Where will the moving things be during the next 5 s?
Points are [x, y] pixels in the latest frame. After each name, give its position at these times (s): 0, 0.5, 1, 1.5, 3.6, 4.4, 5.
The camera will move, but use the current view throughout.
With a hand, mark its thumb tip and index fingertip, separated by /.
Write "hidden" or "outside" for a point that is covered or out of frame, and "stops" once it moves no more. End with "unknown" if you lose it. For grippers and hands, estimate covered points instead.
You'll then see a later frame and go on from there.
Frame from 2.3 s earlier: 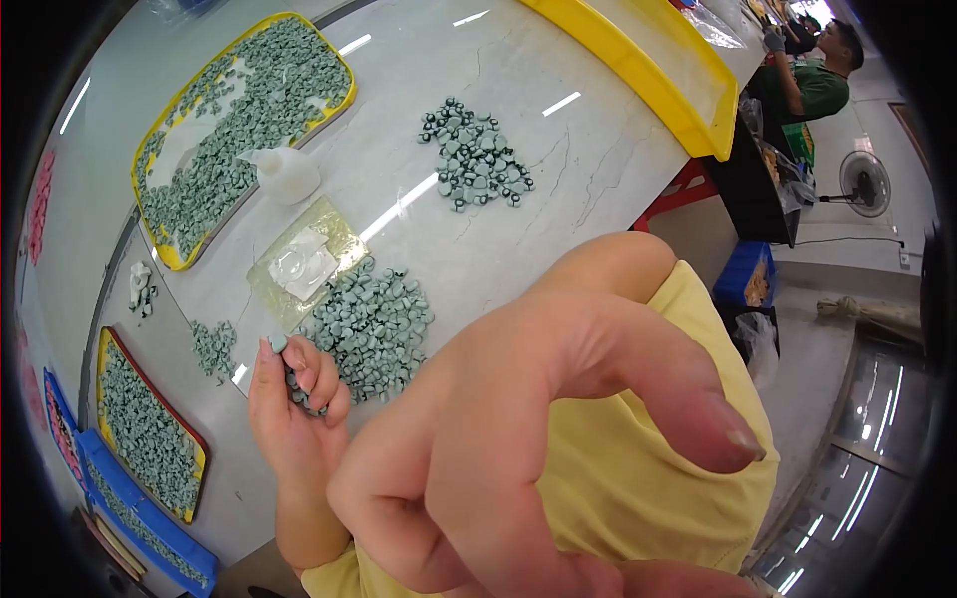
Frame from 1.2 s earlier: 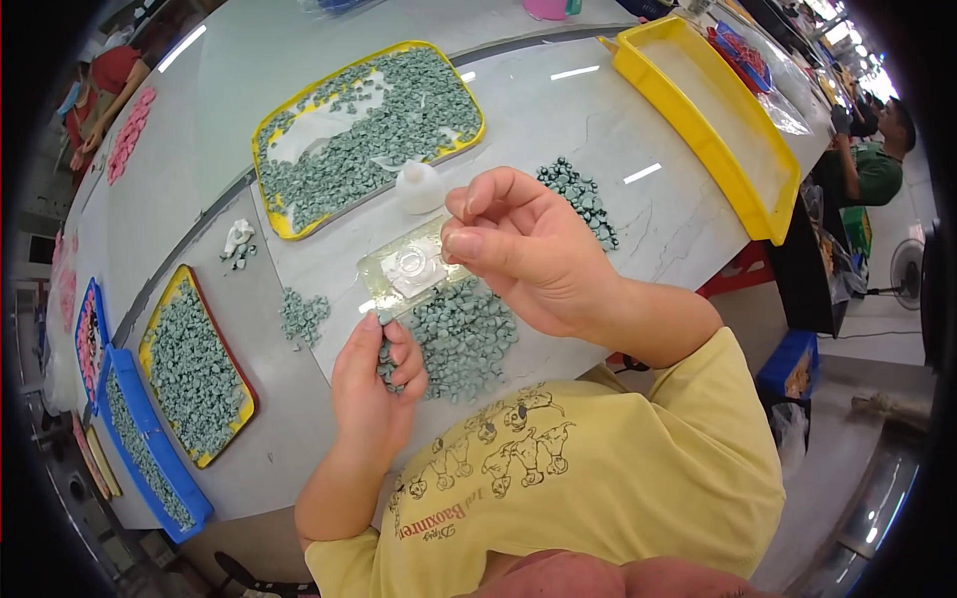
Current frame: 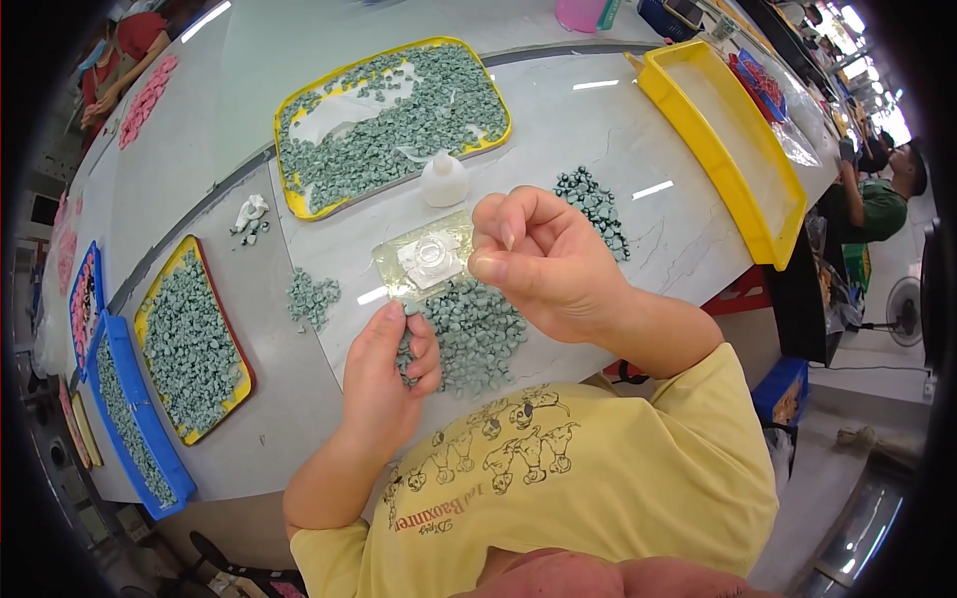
handful of small green plastic caps: [405, 356] hidden hidden hidden hidden [266, 354] [260, 353]
left hand: [389, 304]/[413, 329] [276, 339]/[286, 388] [258, 352]/[280, 396] [255, 358]/[287, 386] [292, 335]/[315, 334] [273, 338]/[289, 323] [268, 339]/[280, 325]
right hand: [489, 269]/[513, 235] [305, 333]/[291, 322] [298, 368]/[269, 358] [295, 370]/[273, 359] [316, 341]/[289, 330] [334, 303]/[307, 293] [322, 302]/[303, 296]

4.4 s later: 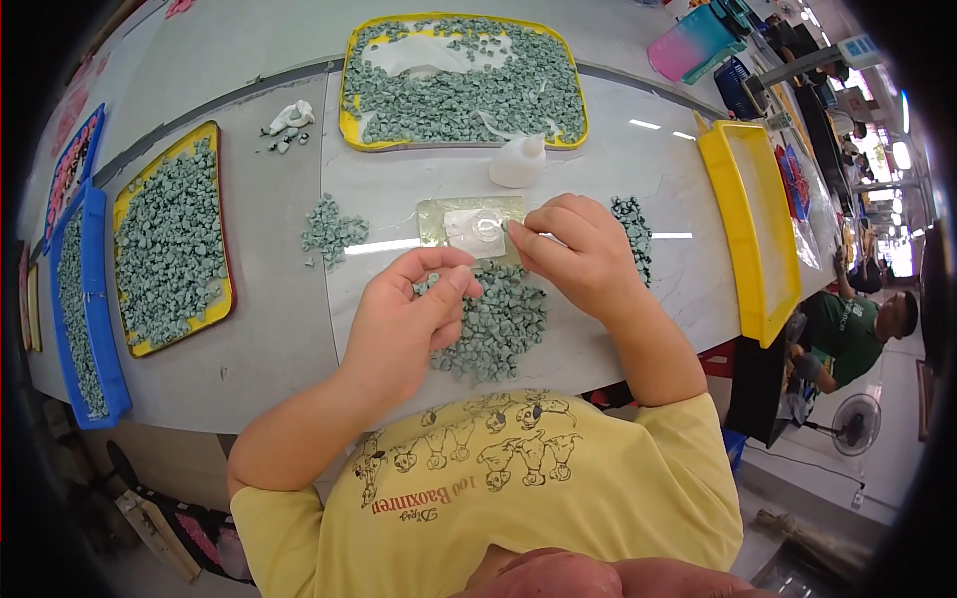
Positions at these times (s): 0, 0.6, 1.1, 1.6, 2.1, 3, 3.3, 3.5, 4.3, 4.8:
handful of small green plastic caps: [425, 286] [412, 282] [406, 286] [399, 290] [393, 295] hidden hidden hidden [413, 295] [399, 289]
small green and black plastic part: [505, 224] [491, 224] [477, 248] [461, 274] [438, 282] hidden hidden hidden hidden hidden
small green and black plastic part: hidden hidden hidden hidden hidden hidden hidden [593, 211] [468, 273] [484, 223]
left hand: [458, 271]/[469, 255] [448, 270]/[453, 254] [434, 257]/[440, 284] [431, 261]/[438, 298] [420, 271]/[425, 297] [453, 280]/[465, 300] [441, 265]/[453, 273] [441, 265]/[455, 280] [453, 277]/[462, 281] [436, 276]/[446, 268]
right hand: [530, 250]/[523, 232] [516, 244]/[507, 232] [492, 250]/[496, 256] [471, 288]/[473, 282] [456, 295]/[449, 281] [619, 211]/[619, 197] [615, 214]/[614, 203] [599, 216]/[596, 204] [493, 298]/[480, 277] [513, 252]/[492, 222]

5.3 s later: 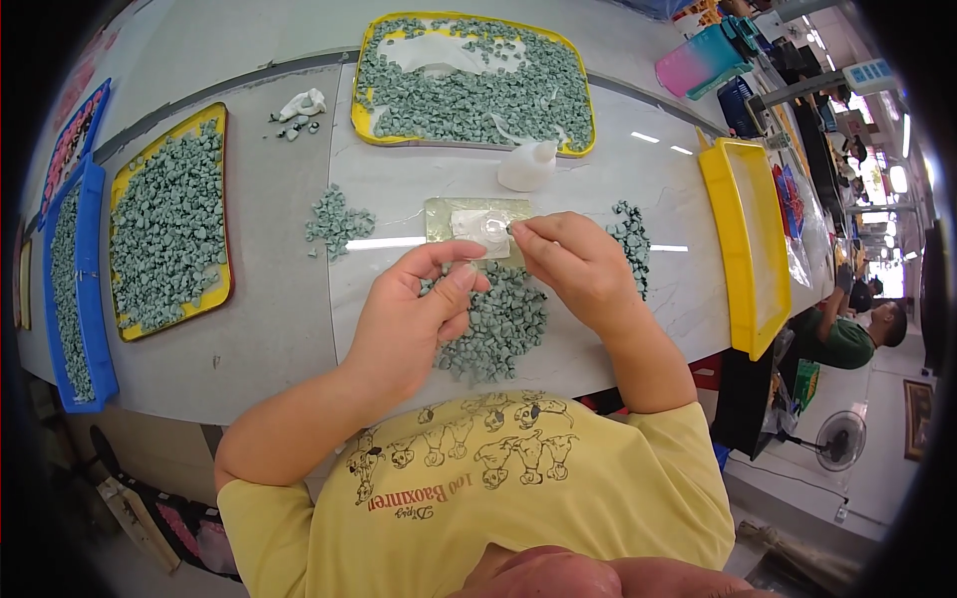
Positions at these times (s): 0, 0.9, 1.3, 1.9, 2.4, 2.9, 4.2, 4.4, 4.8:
handful of small green plastic caps: [429, 283] hidden hidden hidden [453, 301] [445, 302] hidden hidden hidden
small green and black plastic part: [510, 229] [491, 266] [475, 278] [482, 276] [503, 273] [496, 274] [502, 272] [508, 278] hidden
left hand: [469, 268]/[479, 256] [458, 257]/[463, 289] [459, 266]/[463, 297] [466, 273]/[470, 298] [489, 287]/[487, 299] [484, 291]/[480, 300] [484, 274]/[488, 297] [492, 285]/[493, 305] [503, 292]/[498, 312]
right hand: [536, 251]/[524, 229] [501, 285]/[502, 269] [489, 296]/[486, 285] [496, 292]/[493, 273] [513, 289]/[514, 277] [513, 289]/[510, 273] [516, 291]/[513, 272] [520, 296]/[521, 284] [562, 257]/[552, 241]

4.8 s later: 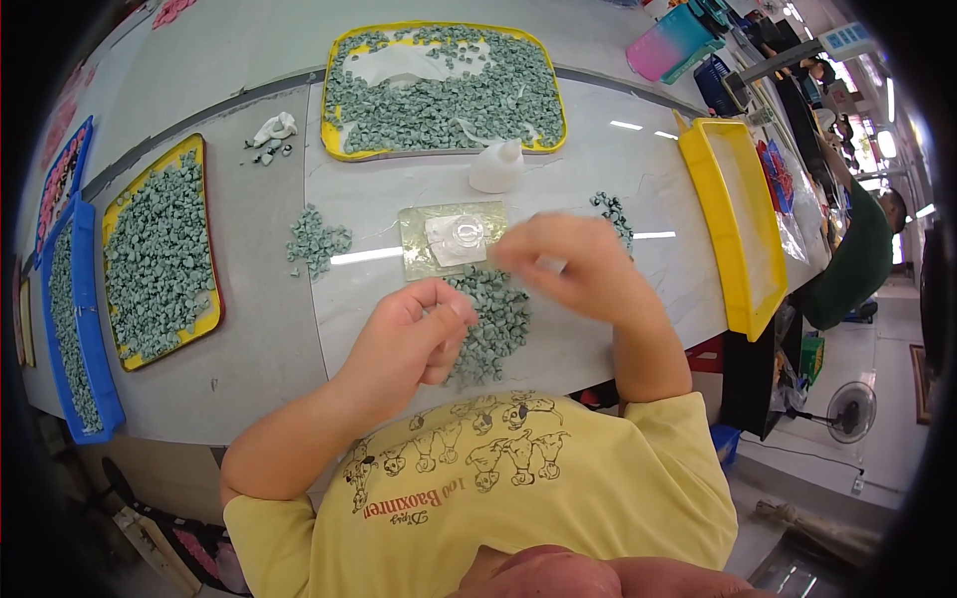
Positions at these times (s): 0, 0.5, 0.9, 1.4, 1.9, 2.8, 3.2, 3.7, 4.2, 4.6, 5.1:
handful of small green plastic caps: hidden [432, 313] [418, 308] [402, 301] [386, 294] hidden hidden hidden hidden hidden hidden
small green and black plastic part: hidden [595, 202] [500, 238] [456, 273] [462, 232] [435, 266] [423, 284] [407, 292] [404, 291] hidden hidden
left hand: [462, 298]/[460, 318] [443, 282]/[467, 281] [441, 269]/[459, 275] [442, 284]/[457, 275] [418, 279]/[430, 267] [394, 264]/[399, 304] [393, 267]/[388, 320] [387, 279]/[401, 328] unknown
right hand: [522, 259]/[509, 244] [603, 204]/[597, 192] [512, 247]/[515, 227] [486, 286]/[475, 270] [493, 250]/[476, 230] [449, 274]/[449, 272] [439, 303]/[429, 292] [428, 310]/[418, 297] [434, 307]/[414, 292] [578, 225]/[573, 209] [511, 246]/[493, 229]

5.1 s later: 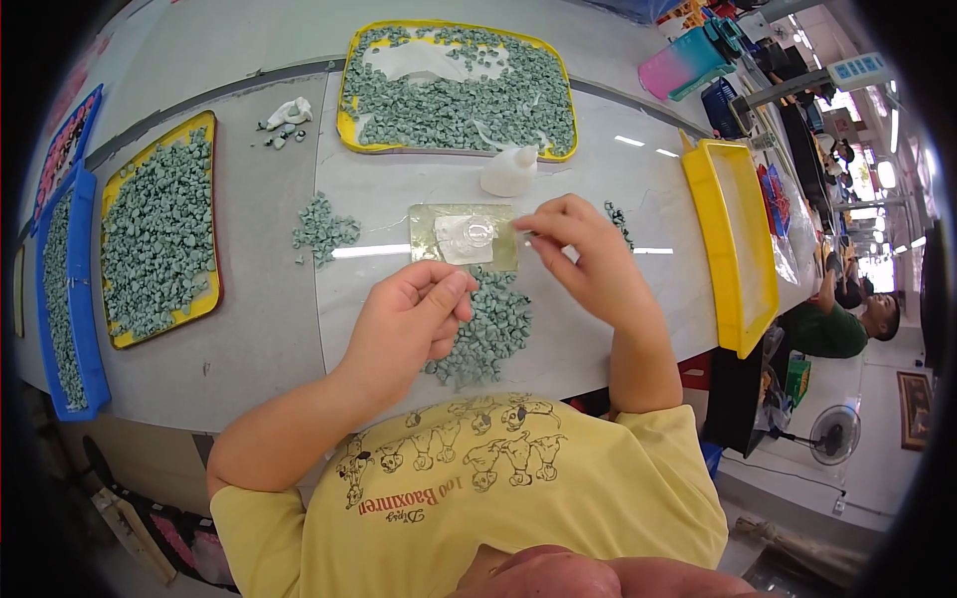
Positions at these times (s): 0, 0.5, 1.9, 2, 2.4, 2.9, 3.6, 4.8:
small green and black plastic part: [526, 238] [483, 289] [489, 231] [494, 232] [473, 271] [453, 287] [443, 286] hidden
left hand: [456, 275]/[469, 289] [468, 287]/[484, 303] [445, 276]/[457, 267] [440, 271]/[448, 269] [432, 260]/[435, 304] [434, 266]/[428, 318] [420, 273]/[431, 324] [464, 289]/[478, 301]
right hand: [544, 247]/[530, 230] [488, 302]/[498, 280] [504, 250]/[498, 233] [506, 246]/[506, 234] [481, 282]/[483, 270] [472, 310]/[465, 293] [463, 301]/[457, 292] [611, 229]/[608, 219]

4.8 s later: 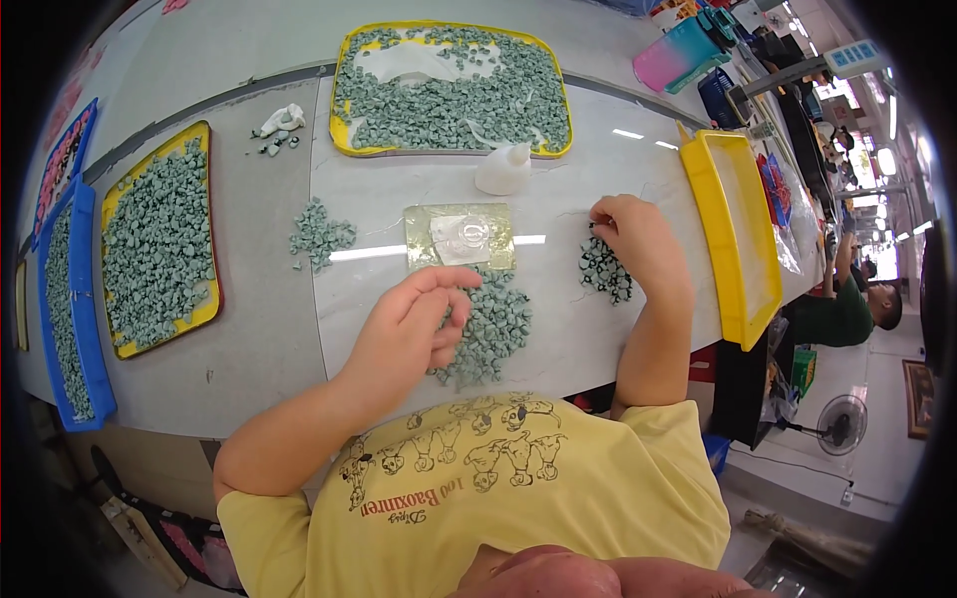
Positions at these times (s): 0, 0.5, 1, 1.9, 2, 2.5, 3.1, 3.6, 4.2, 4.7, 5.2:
handful of small green plastic caps: hidden hidden hidden [393, 295] [392, 293] hidden hidden hidden hidden [425, 291] hidden
small green and black plastic part: [594, 224] [513, 250] [464, 277] [474, 234] [478, 234] [455, 270] [447, 279] [437, 289] [445, 280] hidden hidden
small green and black plastic part: hidden hidden hidden hidden hidden hidden hidden hidden hidden [613, 206] [507, 230]
left hand: [455, 291]/[469, 303] [447, 277]/[471, 287] [450, 284]/[468, 283] [429, 281]/[435, 262] [429, 277]/[435, 263] [418, 267]/[426, 294] [420, 272]/[428, 303] [417, 280]/[422, 309] [437, 281]/[437, 305] [433, 281]/[441, 265] [435, 288]/[456, 272]
right hand: [605, 225]/[601, 215] [519, 259]/[515, 242] [493, 294]/[477, 270] [494, 253]/[483, 232] [491, 249]/[489, 232] [466, 278]/[467, 269] [465, 296]/[459, 284] [451, 302]/[443, 286] [481, 297]/[461, 282] [617, 202]/[614, 187] [525, 242]/[519, 220]

